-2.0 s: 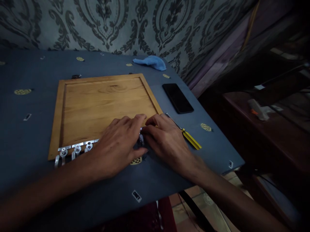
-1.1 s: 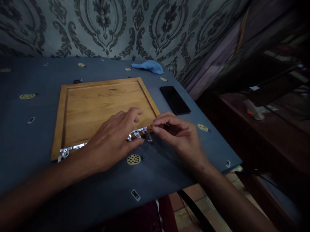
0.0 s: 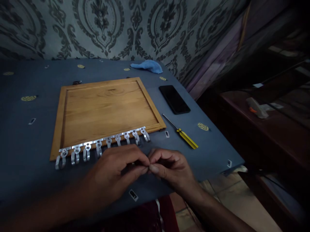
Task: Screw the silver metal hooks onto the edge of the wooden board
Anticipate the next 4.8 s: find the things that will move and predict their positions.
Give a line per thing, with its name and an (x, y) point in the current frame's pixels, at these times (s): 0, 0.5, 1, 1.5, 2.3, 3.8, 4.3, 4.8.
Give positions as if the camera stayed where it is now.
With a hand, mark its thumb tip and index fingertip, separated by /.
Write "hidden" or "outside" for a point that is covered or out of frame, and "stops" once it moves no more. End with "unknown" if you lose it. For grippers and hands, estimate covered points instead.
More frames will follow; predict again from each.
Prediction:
small dark screw: (148, 167) (148, 170) (148, 172) (148, 175) (151, 177) (154, 130) (150, 129) (145, 129)
left hand: (146, 164)/(149, 169) (157, 181)/(151, 182) (156, 182)/(153, 185) (147, 172)/(147, 178) (147, 177)/(152, 181) (148, 143)/(145, 121) (146, 140)/(146, 123) (146, 141)/(145, 125)
right hand: (146, 167)/(148, 170) (151, 178)/(154, 180) (147, 182)/(151, 158) (145, 179)/(150, 174) (151, 181)/(151, 179) (154, 131)/(154, 130) (151, 131)/(150, 131) (146, 133)/(145, 128)

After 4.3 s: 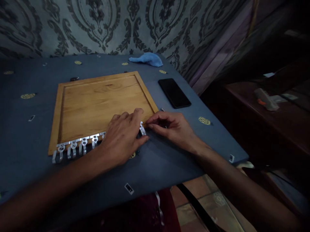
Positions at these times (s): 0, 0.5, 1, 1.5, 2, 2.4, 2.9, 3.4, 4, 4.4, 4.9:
yellow and black screwdriver: (178, 127) (178, 127) (178, 127) (178, 127) (178, 127) (178, 127) (181, 129) (186, 129) (179, 123) (177, 123) (172, 120)
right hand: (148, 125)/(146, 126) (142, 128)/(141, 122) (141, 129)/(141, 120) (141, 132)/(140, 124) (140, 131)/(139, 125) (147, 115)/(153, 113) (185, 135)/(186, 134) (197, 123)/(197, 124) (191, 116)/(190, 118) (186, 116)/(186, 118) (178, 113)/(180, 114)

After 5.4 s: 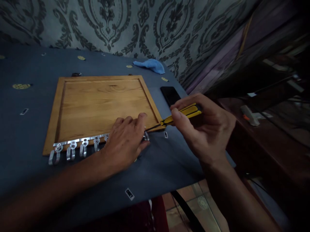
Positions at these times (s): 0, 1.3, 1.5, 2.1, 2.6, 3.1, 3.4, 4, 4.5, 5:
yellow and black screwdriver: (170, 120) (163, 110) (162, 111) (162, 110) (165, 113) (165, 115) (163, 114) (162, 109) (162, 106) (163, 107)
right hand: (170, 109)/(172, 114) (170, 100)/(159, 95) (168, 102)/(158, 96) (172, 98)/(158, 94) (171, 105)/(164, 102) (171, 106)/(167, 108) (172, 102)/(160, 101) (164, 105)/(156, 102) (170, 100)/(158, 96) (173, 97)/(158, 95)

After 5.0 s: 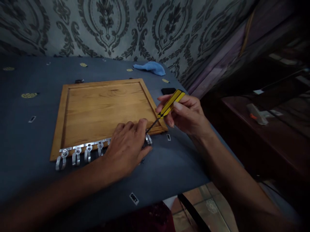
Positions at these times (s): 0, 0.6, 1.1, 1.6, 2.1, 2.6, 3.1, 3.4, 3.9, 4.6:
yellow and black screwdriver: (164, 112) (165, 114) (165, 115) (167, 115) (168, 119) stops
left hand: (147, 145)/(147, 127) (144, 147)/(145, 127) (147, 147)/(146, 126) (150, 141)/(148, 125) (149, 142)/(148, 124) (149, 144)/(148, 124) (144, 147)/(147, 123) (142, 147)/(145, 124) stops
right hand: (173, 101)/(158, 99) (174, 106)/(161, 102) (174, 107)/(163, 102) (179, 108)/(165, 103) (177, 112)/(172, 109) (177, 113)/(172, 109) (178, 110)/(170, 105) (180, 108)/(167, 103) (180, 110)/(167, 103) (177, 113)/(166, 106)

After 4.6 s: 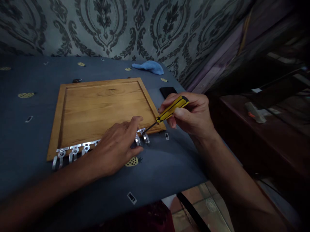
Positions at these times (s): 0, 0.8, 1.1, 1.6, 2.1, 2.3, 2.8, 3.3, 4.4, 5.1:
left hand: (138, 146)/(143, 122) (143, 142)/(143, 122) stops
right hand: (173, 111)/(163, 105) (167, 118)/(168, 112) (174, 116)/(165, 106) (168, 121)/(167, 114) (158, 121)/(168, 117) (169, 118)/(164, 106) (169, 114)/(173, 113) (165, 112)/(170, 111) (157, 120)/(169, 114) (159, 126)/(154, 107)

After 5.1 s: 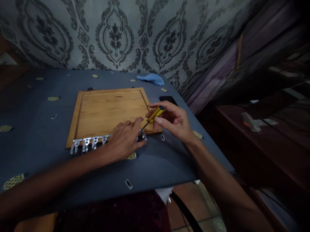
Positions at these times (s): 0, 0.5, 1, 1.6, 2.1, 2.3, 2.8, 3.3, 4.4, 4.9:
yellow and black screwdriver: (152, 119) (153, 119) (154, 117) (153, 118) (153, 120) (155, 119) (156, 119) (154, 120) (156, 118) (159, 112)
left hand: (143, 140)/(141, 123) (142, 139)/(141, 123) (143, 141)/(142, 123) (142, 140)/(142, 122) (143, 140)/(141, 122) (143, 141)/(142, 122) (142, 140)/(142, 123) (142, 140)/(142, 123) (142, 142)/(141, 122) (148, 182)/(147, 181)
right hand: (151, 122)/(149, 109) (153, 123)/(149, 110) (157, 116)/(151, 106) (158, 118)/(152, 110) (160, 118)/(155, 109) (158, 117)/(162, 113) (158, 114)/(164, 112) (155, 118)/(158, 113) (158, 116)/(163, 108) (164, 103)/(165, 103)

